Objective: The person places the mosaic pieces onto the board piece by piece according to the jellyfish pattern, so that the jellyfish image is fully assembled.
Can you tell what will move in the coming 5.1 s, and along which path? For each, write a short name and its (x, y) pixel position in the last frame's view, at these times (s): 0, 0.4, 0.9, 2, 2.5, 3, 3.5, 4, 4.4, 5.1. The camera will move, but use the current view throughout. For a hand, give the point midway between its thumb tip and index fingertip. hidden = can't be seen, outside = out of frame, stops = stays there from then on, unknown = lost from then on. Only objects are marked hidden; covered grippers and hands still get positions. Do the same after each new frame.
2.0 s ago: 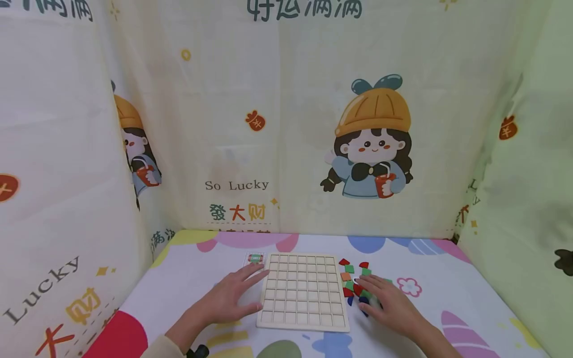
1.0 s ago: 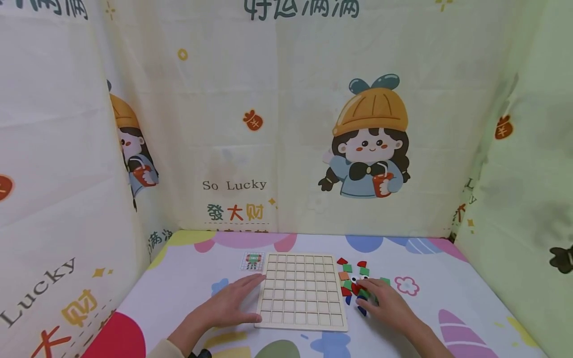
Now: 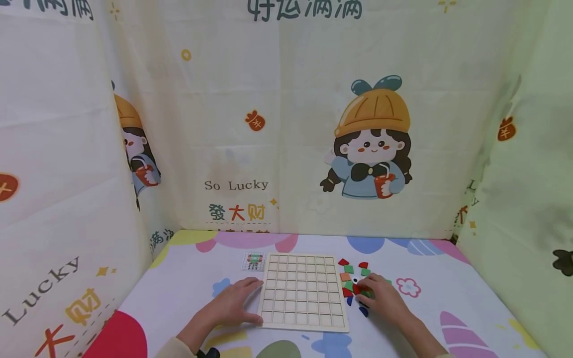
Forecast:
red quarter-circle mosaic piece: (357, 289) (356, 289) (355, 289) (350, 283) (344, 279) (342, 277) (335, 277) (329, 275) (316, 285) (315, 284)
right hand: (357, 298) (356, 297) (356, 296) (350, 291) (343, 285) (337, 282) (329, 282) (324, 279) (321, 285) (314, 284)

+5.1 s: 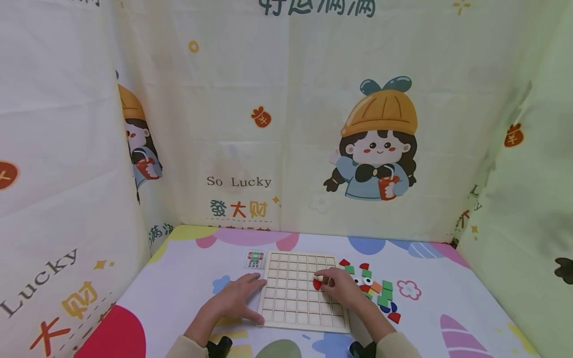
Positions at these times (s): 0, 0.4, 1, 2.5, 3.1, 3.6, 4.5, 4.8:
red quarter-circle mosaic piece: (317, 284) (315, 285) (315, 283) (292, 267) (285, 265) stops
right hand: (316, 284) (314, 287) (316, 287) (293, 271) (287, 269) (284, 268) (304, 266) (314, 269)

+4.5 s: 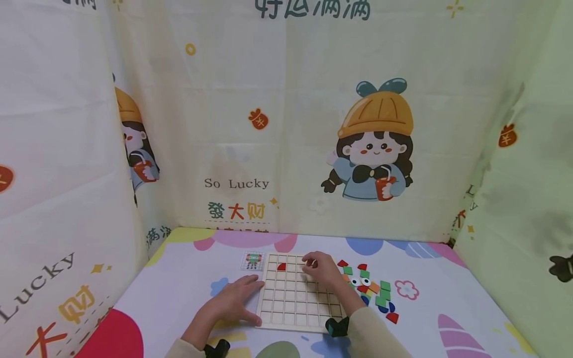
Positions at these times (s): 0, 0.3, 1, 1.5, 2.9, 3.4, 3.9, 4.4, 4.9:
green square mosaic piece: hidden hidden (348, 287) (348, 287) (345, 283) (336, 280) (330, 277) (322, 273) (316, 273)
right hand: (302, 267) (312, 270) (342, 277) (349, 290) (344, 288) (337, 283) (329, 280) (322, 276) (316, 278)

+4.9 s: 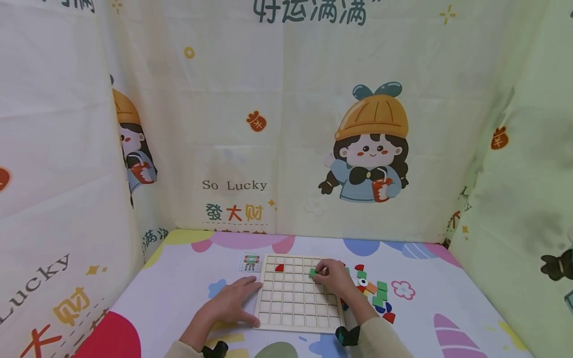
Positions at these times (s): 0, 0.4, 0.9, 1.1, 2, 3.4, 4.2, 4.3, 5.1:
green square mosaic piece: (346, 271) (346, 271) (346, 271) (346, 271) hidden (346, 271) (343, 272) (342, 272) (327, 270)
right hand: (314, 279) (310, 275) (307, 273) (307, 273) (323, 272) (347, 275) (346, 276) (345, 275) (328, 274)

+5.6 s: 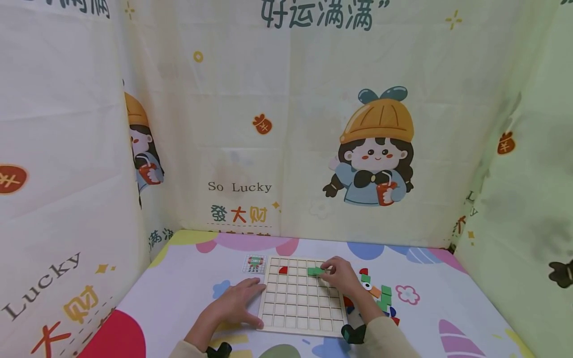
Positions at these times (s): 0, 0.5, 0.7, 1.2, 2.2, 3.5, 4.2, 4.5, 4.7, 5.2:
green square mosaic piece: (319, 271) (314, 272) (310, 273) (305, 272) stops
right hand: (320, 276) (314, 276) (311, 276) (306, 276) (302, 273) (331, 273) (361, 279) (370, 281) stops

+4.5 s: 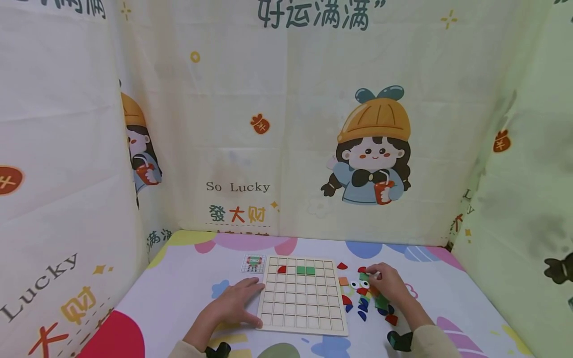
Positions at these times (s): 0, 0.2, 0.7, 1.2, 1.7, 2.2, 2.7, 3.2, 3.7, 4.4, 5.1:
green square mosaic piece: (364, 277) (364, 277) (363, 277) (362, 278) (354, 275) (340, 271) (327, 270) (316, 269) (305, 268) (298, 270) (294, 270)
right hand: (368, 279) (369, 281) (367, 283) (366, 284) (356, 280) (341, 277) (328, 274) (316, 273) (307, 274) (298, 275) (292, 273)

